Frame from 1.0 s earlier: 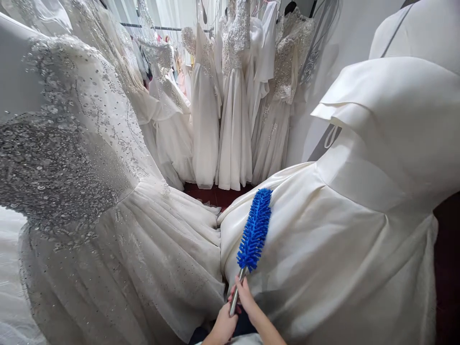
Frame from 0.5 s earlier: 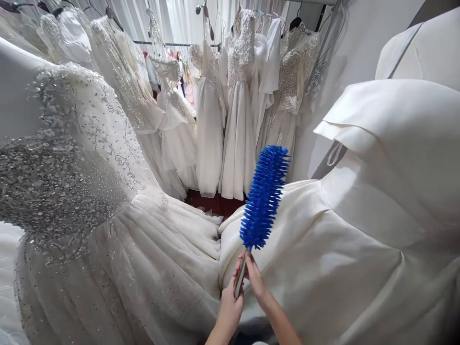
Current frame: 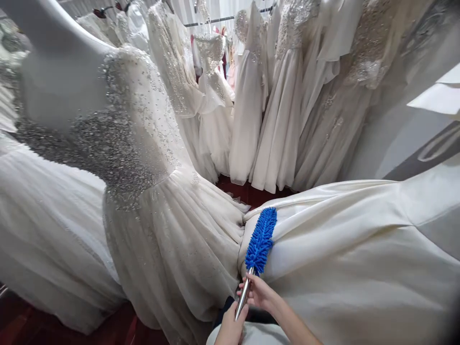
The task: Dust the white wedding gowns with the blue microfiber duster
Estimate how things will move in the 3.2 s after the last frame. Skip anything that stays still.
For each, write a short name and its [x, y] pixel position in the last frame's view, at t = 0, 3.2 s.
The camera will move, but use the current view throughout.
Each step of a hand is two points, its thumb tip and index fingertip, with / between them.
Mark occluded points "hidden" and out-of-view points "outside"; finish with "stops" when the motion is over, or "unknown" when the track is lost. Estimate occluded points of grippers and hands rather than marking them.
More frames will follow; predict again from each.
blue microfiber duster: [258, 251] [198, 203]
left hand: [247, 305]/[247, 311] [209, 266]/[209, 266]
right hand: [242, 272]/[243, 280] [199, 230]/[202, 230]

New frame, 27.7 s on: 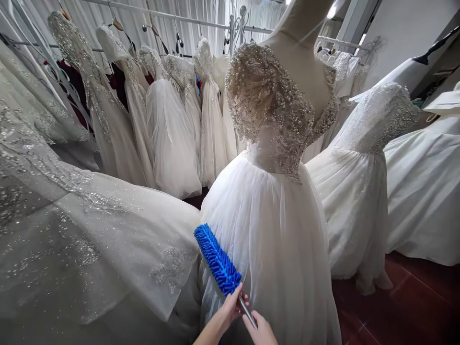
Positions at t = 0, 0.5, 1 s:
blue microfiber duster: [223, 270] [241, 189] [216, 206]
right hand: [244, 312]/[244, 320] [243, 238]/[246, 231] unknown

